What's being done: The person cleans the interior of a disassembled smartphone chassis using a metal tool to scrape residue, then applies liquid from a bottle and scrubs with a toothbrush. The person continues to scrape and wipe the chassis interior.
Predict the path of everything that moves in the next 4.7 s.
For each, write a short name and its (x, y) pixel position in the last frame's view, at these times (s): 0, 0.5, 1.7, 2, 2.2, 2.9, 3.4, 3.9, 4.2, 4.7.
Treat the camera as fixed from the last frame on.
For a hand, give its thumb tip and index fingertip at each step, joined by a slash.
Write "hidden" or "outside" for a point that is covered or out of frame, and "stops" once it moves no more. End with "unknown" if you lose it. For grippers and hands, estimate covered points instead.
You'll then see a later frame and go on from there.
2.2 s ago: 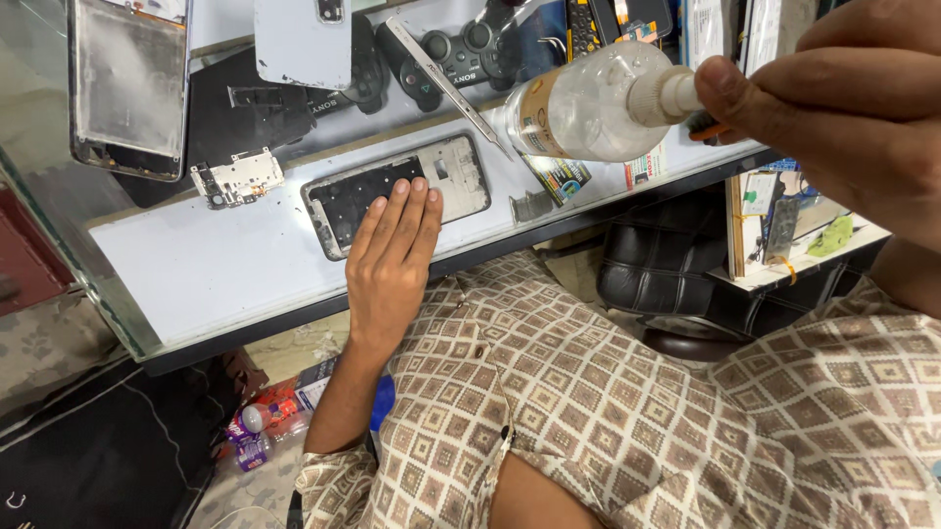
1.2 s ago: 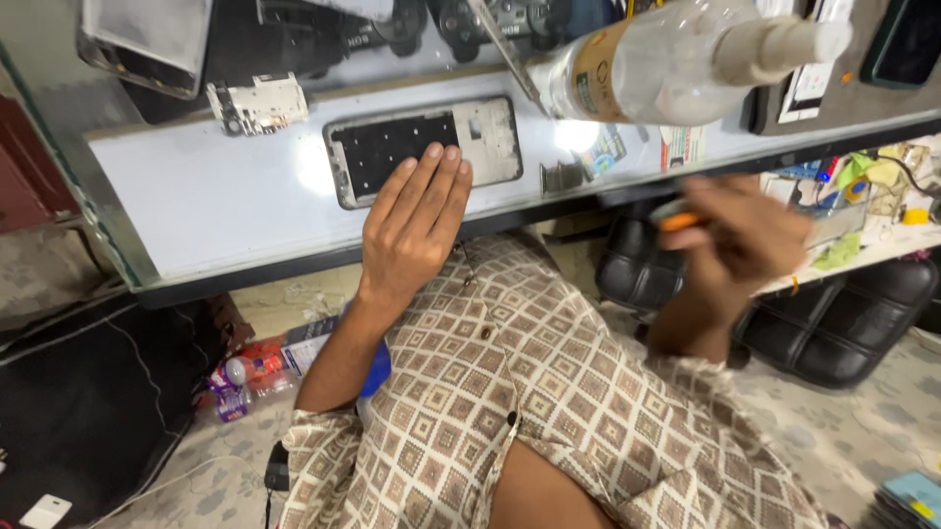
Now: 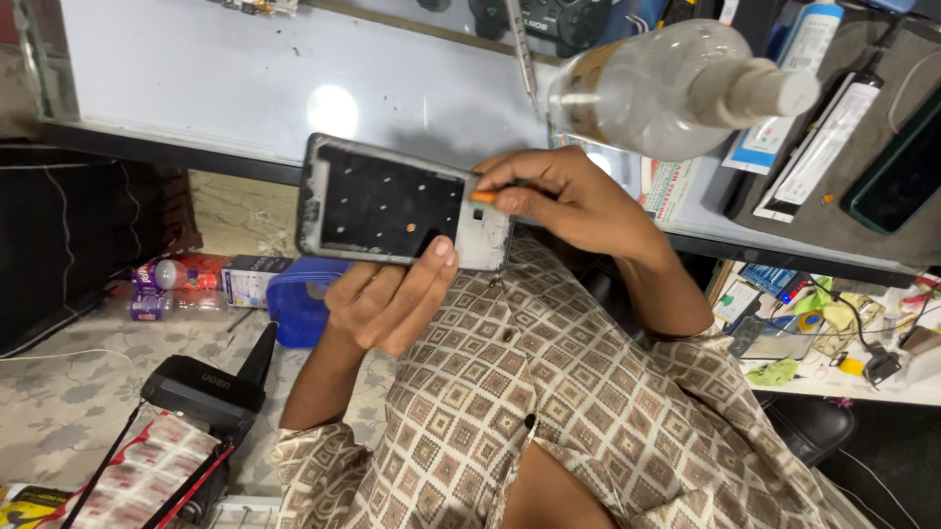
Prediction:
black and silver smartphone chassis: (404, 207) (371, 190) (371, 111) (374, 103) (389, 98) (401, 84) (404, 96) (398, 104) stops
orange and grey toothbrush: (537, 194) (488, 191) (505, 154) (509, 154) (511, 153) (486, 81) (474, 47) (463, 35) (456, 48) (473, 37)
left hand: (432, 255)/(445, 252) (369, 280)/(317, 106) (265, 101)/(349, 10) (260, 118)/(375, 9) (308, 90)/(379, 8) (343, 72)/(413, 3) (360, 87)/(412, 15) (359, 96)/(416, 27) (363, 100)/(416, 42) (364, 101)/(414, 41)
right hand: (498, 207)/(476, 195) (457, 198)/(446, 192) (466, 142)/(460, 107) (467, 140)/(470, 103) (462, 129)/(470, 89) (427, 48)/(427, 1) (424, 21)/outside (407, 13)/outside (401, 5)/outside (416, 10)/outside

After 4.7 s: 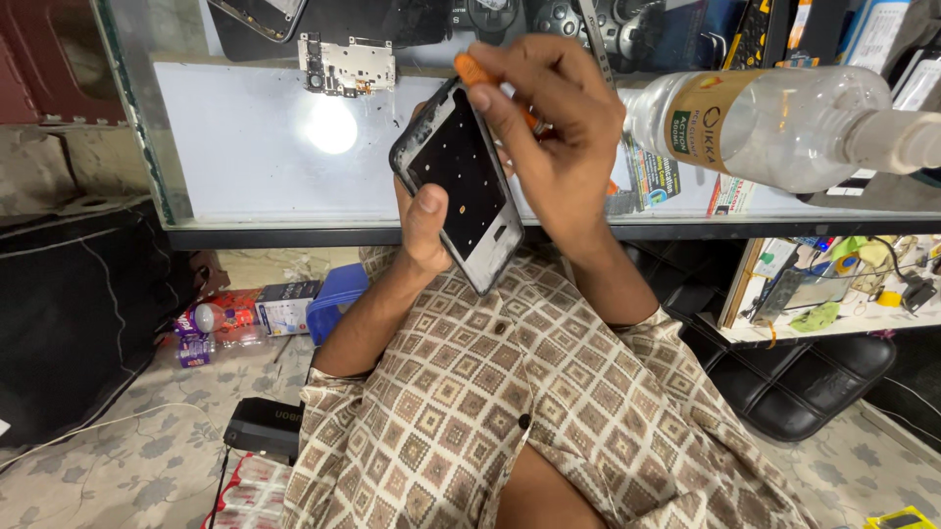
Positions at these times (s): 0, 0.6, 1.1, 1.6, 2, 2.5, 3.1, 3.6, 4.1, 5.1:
black and silver smartphone chassis: (460, 185) (385, 150) (387, 150) (404, 151) (417, 165) (377, 151) (358, 142) (360, 143) (370, 153) (422, 164)
orange and grey toothbrush: (538, 126) (563, 183) (541, 163) (524, 158) (511, 153) (568, 215) (566, 190) (549, 233) (548, 177) (517, 118)
left hand: (437, 195)/(463, 112) (306, 184)/(332, 61) (313, 187)/(340, 56) (351, 178)/(383, 62) (362, 192)/(403, 86) (296, 201)/(349, 83) (259, 194)/(329, 79) (268, 199)/(337, 79) (291, 203)/(344, 87) (391, 192)/(448, 101)
right hand: (479, 103)/(486, 63) (484, 152)/(482, 121) (483, 157)/(480, 123) (457, 137)/(459, 103) (443, 125)/(441, 86) (516, 198)/(514, 174) (514, 174)/(514, 153) (491, 231)/(489, 213) (485, 162)/(488, 129) (418, 87)/(423, 94)

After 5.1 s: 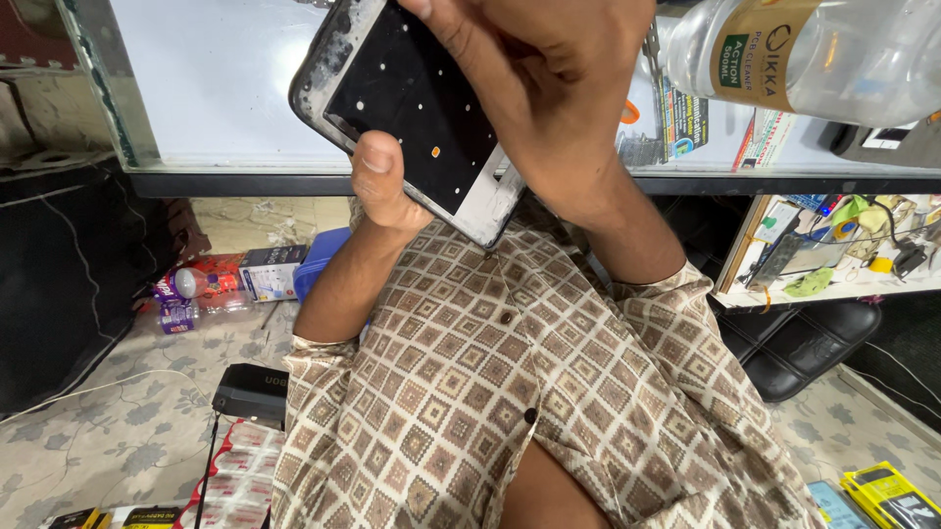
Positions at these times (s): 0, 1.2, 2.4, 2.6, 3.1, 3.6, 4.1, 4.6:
black and silver smartphone chassis: (416, 115) (361, 94) (499, 157) (510, 150) (504, 169) (486, 176) (483, 174) (468, 180)
orange and grey toothbrush: (537, 51) (578, 181) (551, 192) (524, 156) (516, 133) (591, 56) (485, 121) (636, 16)
left hand: (380, 148)/(446, 39) (272, 140)/(342, 10) (523, 54)/(589, 81) (551, 67)/(570, 133) (558, 70)/(542, 148) (500, 68)/(558, 129) (505, 46)/(557, 128) (481, 52)/(563, 117)
right hand: (412, 7)/(419, 17) (523, 154)/(531, 123) (457, 297)/(439, 290) (443, 266)/(416, 259) (420, 251)/(401, 242) (497, 142)/(478, 135) (396, 264)/(384, 256) (566, 80)/(530, 60)

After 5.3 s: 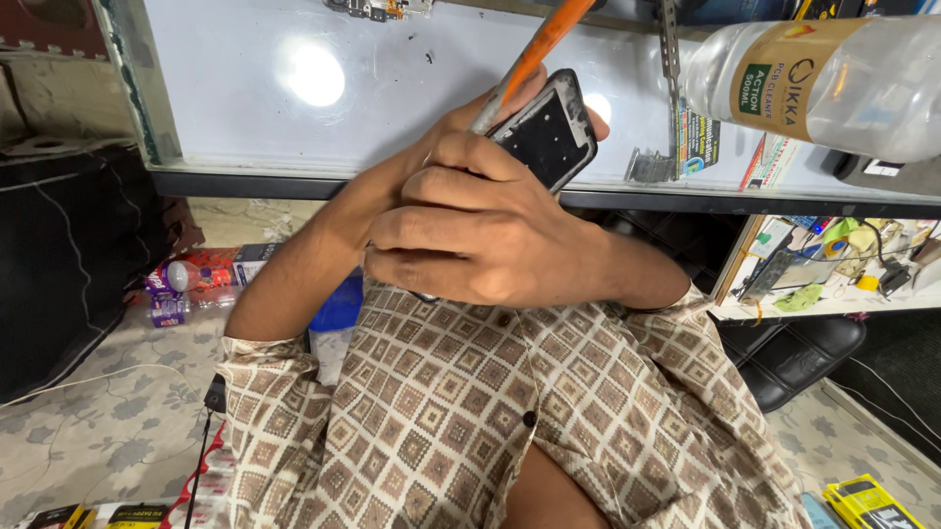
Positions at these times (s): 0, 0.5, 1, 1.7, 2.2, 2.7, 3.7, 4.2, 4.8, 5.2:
black and silver smartphone chassis: (493, 182) (480, 197) (481, 186) (468, 190) (456, 192) (477, 179) (455, 178) (446, 171) (447, 165) (466, 144)
orange and grey toothbrush: (473, 129) (652, 70) (708, 52) (672, 42) (540, 62) (496, 100) outside outside (574, 33) (471, 121)
left hand: (512, 98)/(560, 118) (519, 77)/(573, 125) (504, 69)/(566, 134) (490, 65)/(563, 112) (490, 67)/(554, 87) (509, 84)/(562, 106) (503, 52)/(565, 104) (482, 43)/(540, 94) (498, 33)/(550, 68) (510, 33)/(565, 91)
right hand: (386, 257)/(384, 254) (564, 133)/(543, 106) (586, 91)/(567, 78) (576, 93)/(550, 71) (436, 165)/(419, 167) (400, 225)/(390, 230) (566, 66)/(538, 64) (559, 66)/(537, 64) (446, 164)/(420, 165) (373, 256)/(349, 257)

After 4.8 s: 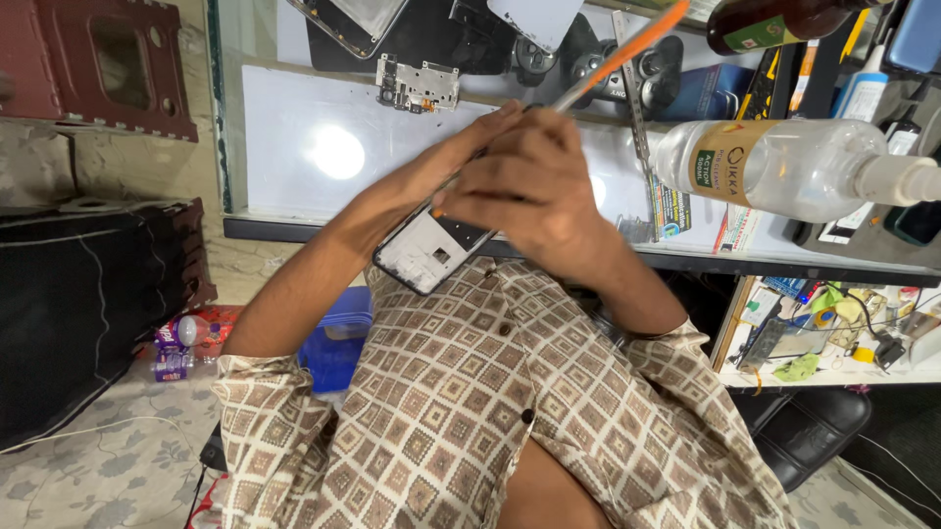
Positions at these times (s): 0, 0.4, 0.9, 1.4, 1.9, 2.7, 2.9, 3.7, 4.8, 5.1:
black and silver smartphone chassis: (463, 210) (479, 192) (468, 153) (475, 195) (467, 204) (469, 206) (467, 198) (484, 162) (476, 166) (479, 172)
orange and grey toothbrush: (559, 109) (484, 169) (563, 215) (634, 168) (633, 148) (608, 102) (608, 103) (629, 155) (637, 157) (637, 157)
thin metal scraping tool: (634, 96) (634, 96) (634, 96) (634, 96) (634, 96) (634, 96) (634, 96) (634, 96) (634, 96) (647, 82)
left hand: (505, 112)/(546, 138) (513, 110)/(557, 154) (444, 40)/(527, 86) (438, 91)/(533, 106) (416, 109)/(524, 98) (425, 120)/(514, 153) (418, 114)/(509, 140) (469, 234)/(422, 117) (462, 233)/(401, 120) (463, 247)/(400, 133)
right hand: (463, 202)/(443, 200) (401, 272)/(382, 269) (461, 261)/(452, 248) (551, 170)/(533, 164) (583, 136)/(581, 119) (526, 84)/(523, 71) (519, 94)/(520, 76) (598, 125)/(621, 89) (652, 162)/(669, 141) (650, 117)/(665, 76)

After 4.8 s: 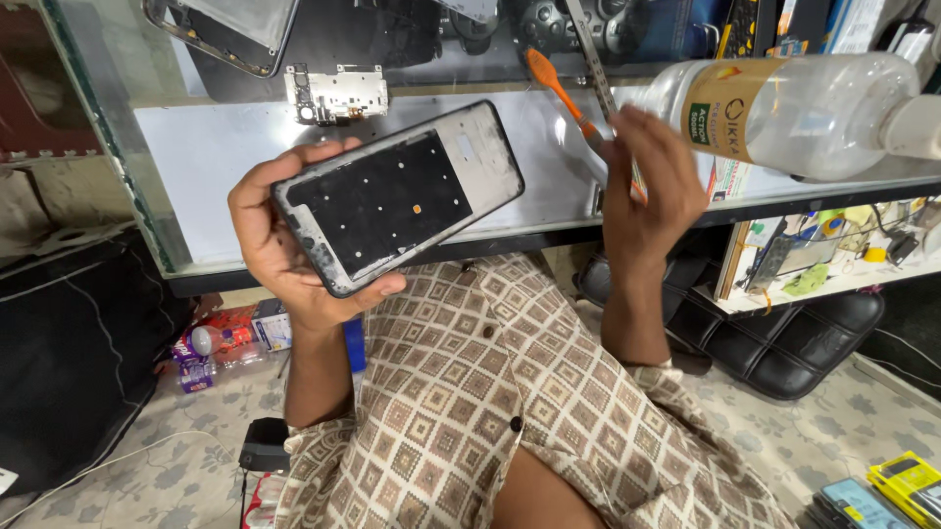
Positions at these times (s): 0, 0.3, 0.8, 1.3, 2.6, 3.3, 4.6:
black and silver smartphone chassis: (398, 195) (403, 202) (413, 209) (410, 206) (434, 220) (432, 212) (404, 215)
thin metal scraping tool: (594, 62) (585, 47) (604, 223) (550, 235) (520, 215) (488, 246) (394, 287)
left hand: (398, 272)/(297, 162) (402, 287)/(299, 177) (435, 296)/(326, 226) (429, 290)/(328, 233) (443, 307)/(361, 235) (435, 304)/(368, 227) (417, 304)/(336, 221)
right hand: (607, 137)/(621, 113) (600, 80)/(608, 32) (596, 194)/(620, 200) (534, 209)/(535, 188) (508, 187)/(502, 165) (474, 216)/(462, 197) (384, 273)/(369, 258)

